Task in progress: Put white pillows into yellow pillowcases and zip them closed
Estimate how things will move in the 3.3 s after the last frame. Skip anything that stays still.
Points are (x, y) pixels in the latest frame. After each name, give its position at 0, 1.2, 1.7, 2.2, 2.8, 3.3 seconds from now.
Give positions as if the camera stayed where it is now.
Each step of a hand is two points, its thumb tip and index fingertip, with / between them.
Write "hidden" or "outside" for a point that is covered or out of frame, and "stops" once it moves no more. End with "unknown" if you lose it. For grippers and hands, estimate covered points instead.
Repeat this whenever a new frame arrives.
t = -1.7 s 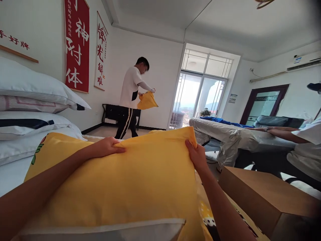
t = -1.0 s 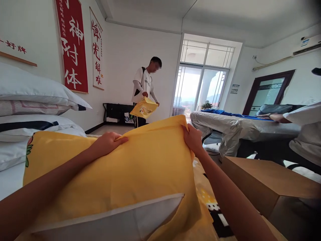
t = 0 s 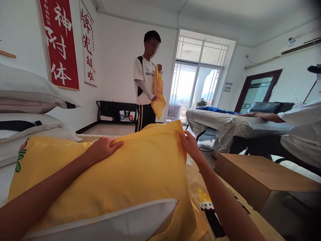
white pillow in yellow "Hi" pillowcase: (108, 186) (113, 185) (110, 188) (113, 177) (108, 181) (108, 181)
left hand: (123, 142)/(116, 149) (130, 172)/(135, 161) (106, 168)/(111, 167) unknown
right hand: (180, 134)/(178, 137) (158, 176)/(158, 168) (182, 192)/(180, 197) (175, 170)/(173, 172) (157, 170)/(155, 161) (142, 183)/(150, 182)

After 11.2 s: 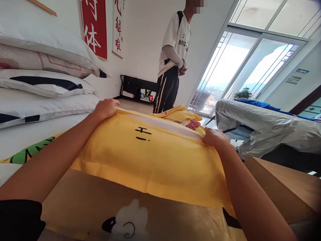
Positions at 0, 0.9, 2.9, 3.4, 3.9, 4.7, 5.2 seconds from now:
white pillow in yellow "Hi" pillowcase: (148, 144) (144, 167) (143, 170) (145, 168) (152, 168) (163, 160) (157, 163)
left hand: (114, 113)/(120, 108) (156, 152)/(147, 157) (152, 151)/(151, 154) (153, 145)/(152, 147) (176, 159)/(169, 157) (184, 160)/(186, 162) unknown

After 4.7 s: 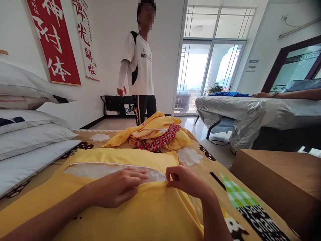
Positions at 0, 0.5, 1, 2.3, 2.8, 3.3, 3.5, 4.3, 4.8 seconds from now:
white pillow in yellow "Hi" pillowcase: (110, 199) (108, 204) (102, 203) (96, 213) (93, 217) (96, 219) (96, 218) (98, 217) (97, 213)
right hand: (168, 186)/(170, 185) (169, 181)/(172, 182) (170, 181)/(173, 181) (128, 194)/(138, 202) (129, 196)/(135, 199) (169, 173)/(164, 174) (177, 168)/(175, 174) (170, 187)/(169, 184) (174, 189)/(169, 191)

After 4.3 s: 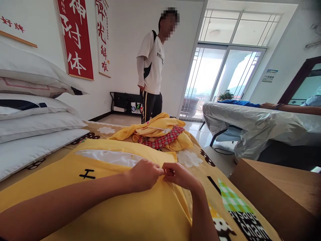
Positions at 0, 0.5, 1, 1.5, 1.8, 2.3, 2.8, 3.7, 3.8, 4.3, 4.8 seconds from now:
white pillow in yellow "Hi" pillowcase: (103, 193) (102, 189) (104, 190) (101, 191) (102, 189) (103, 185) (106, 185) (108, 184) (106, 185) (107, 186) (109, 181)
left hand: (155, 179)/(158, 179) (152, 190)/(148, 193) (162, 176)/(164, 180) (162, 176)/(162, 179) (162, 176)/(162, 178) (161, 175)/(162, 178) (161, 175)/(163, 177) (156, 172)/(158, 174) (156, 170)/(158, 174) (143, 165)/(142, 169) (114, 159)/(109, 161)
right hand: (167, 180)/(166, 177) (170, 182)/(166, 183) (168, 179)/(167, 180) (166, 178)/(168, 179) (165, 178)/(168, 177) (165, 181)/(168, 176) (165, 179)/(170, 177) (167, 178)/(173, 176) (167, 178)/(173, 177) (165, 179)/(171, 178) (169, 183)/(173, 181)

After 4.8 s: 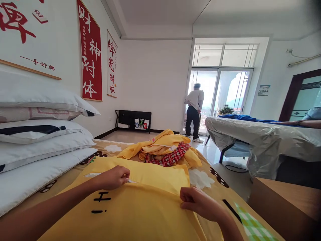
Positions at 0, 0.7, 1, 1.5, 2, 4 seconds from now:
white pillow in yellow "Hi" pillowcase: (123, 204) (113, 203) (110, 202) (111, 200) (117, 197) (121, 197)
left hand: (128, 179)/(124, 182) (95, 169)/(90, 175) (89, 171)/(86, 175) (84, 171)/(82, 174) (78, 175)/(75, 179) (93, 148)/(95, 143)
right hand: (183, 205)/(188, 204) (113, 179)/(115, 169) (100, 184)/(97, 182) (90, 183)/(87, 181) (115, 165)/(117, 154) (183, 160)/(186, 157)

